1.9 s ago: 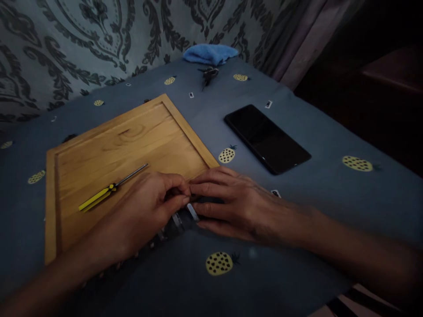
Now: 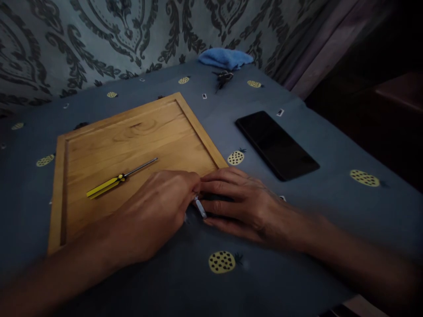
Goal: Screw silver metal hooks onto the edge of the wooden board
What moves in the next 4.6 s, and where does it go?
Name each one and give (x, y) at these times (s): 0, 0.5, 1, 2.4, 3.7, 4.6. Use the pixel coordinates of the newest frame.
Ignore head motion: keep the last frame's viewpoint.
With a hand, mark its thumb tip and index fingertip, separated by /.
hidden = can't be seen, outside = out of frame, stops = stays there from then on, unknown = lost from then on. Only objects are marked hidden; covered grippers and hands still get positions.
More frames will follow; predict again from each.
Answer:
left hand: (193, 190)/(195, 202) (195, 192)/(193, 205) (196, 210)/(199, 197) (200, 216)/(202, 200) (190, 211)/(196, 194) (193, 211)/(199, 201)

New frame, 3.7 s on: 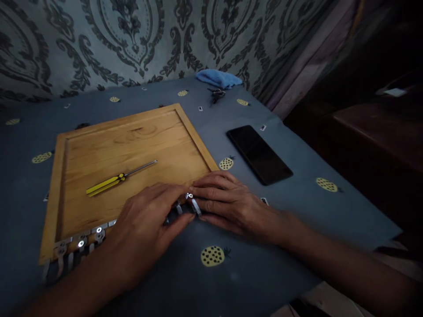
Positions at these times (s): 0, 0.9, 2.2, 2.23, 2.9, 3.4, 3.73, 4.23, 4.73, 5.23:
yellow and black screwdriver: (121, 177) (121, 177) (120, 178) (120, 178) (156, 169) (173, 173) (181, 175) (198, 169) stops
left hand: (186, 209)/(192, 194) (188, 209)/(194, 200) (106, 184)/(94, 188) (104, 184)/(94, 187) (170, 164)/(166, 159) unknown

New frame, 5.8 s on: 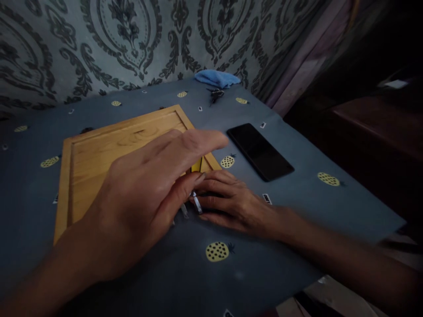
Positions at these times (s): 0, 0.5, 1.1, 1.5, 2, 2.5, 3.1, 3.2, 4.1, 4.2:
yellow and black screwdriver: (196, 168) (195, 169) (181, 161) stops
left hand: (199, 167)/(225, 142) (197, 163)/(224, 140) (183, 159)/(204, 134) (184, 159)/(208, 136) (187, 161)/(206, 138) (182, 156)/(197, 133) (181, 157)/(206, 135) (181, 157)/(207, 136) (185, 158)/(205, 135) (185, 160)/(204, 135)
right hand: (200, 217)/(190, 206) (197, 216)/(191, 208) (200, 216)/(194, 208) (200, 217)/(195, 209) (200, 218)/(193, 205) (197, 219)/(194, 189) (199, 222)/(195, 199) (201, 223)/(195, 200) (198, 220)/(190, 177) (197, 219)/(188, 175)

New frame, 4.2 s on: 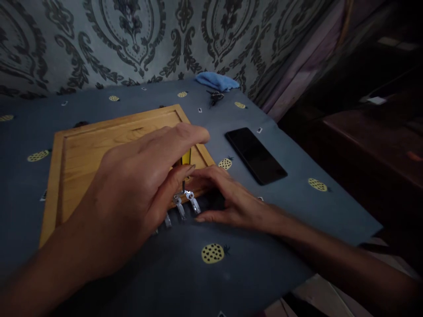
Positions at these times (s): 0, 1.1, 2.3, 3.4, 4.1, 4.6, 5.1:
yellow and black screwdriver: (185, 161) (185, 163) (196, 170) (190, 167) (190, 163) (189, 165) (176, 158)
left hand: (188, 161)/(208, 136) (194, 160)/(208, 138) (190, 169)/(212, 148) (195, 168)/(207, 135) (200, 168)/(206, 138) (199, 174)/(203, 155) (181, 162)/(183, 137)

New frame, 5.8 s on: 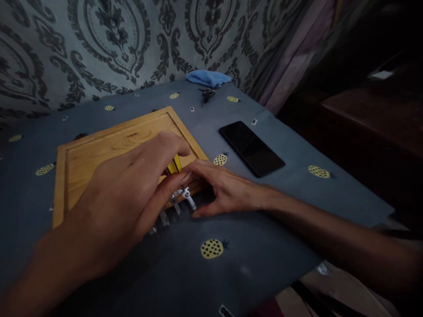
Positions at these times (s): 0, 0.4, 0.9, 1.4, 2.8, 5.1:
yellow and black screwdriver: (176, 167) (178, 168) (180, 171) (167, 167) (180, 171) hidden
left hand: (183, 170)/(190, 162) (182, 173)/(198, 158) (188, 174)/(187, 169) (168, 168)/(170, 148) (181, 165)/(181, 164) unknown
right hand: (191, 216)/(179, 182) (191, 216)/(177, 181) (191, 215)/(179, 184) (192, 216)/(177, 181) (202, 218)/(193, 198) (200, 213)/(187, 203)

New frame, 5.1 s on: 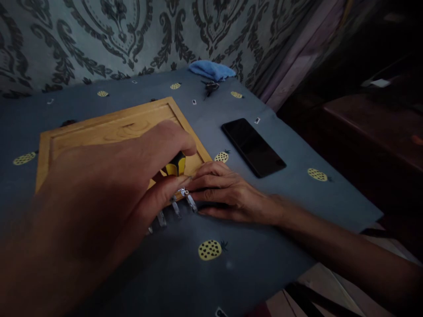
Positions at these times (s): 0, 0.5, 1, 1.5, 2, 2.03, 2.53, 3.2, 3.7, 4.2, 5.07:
yellow and black screwdriver: hidden (175, 170) (176, 170) (177, 169) (181, 171) (179, 168) (178, 169) (179, 181) (179, 180) (180, 178) (182, 173)
right hand: (199, 213)/(185, 202) (198, 213)/(185, 200) (197, 213)/(185, 201) (198, 214)/(185, 200) (197, 214)/(186, 200) (197, 214)/(185, 200) (197, 214)/(184, 201) (194, 214)/(186, 202) (193, 217)/(189, 209) stops

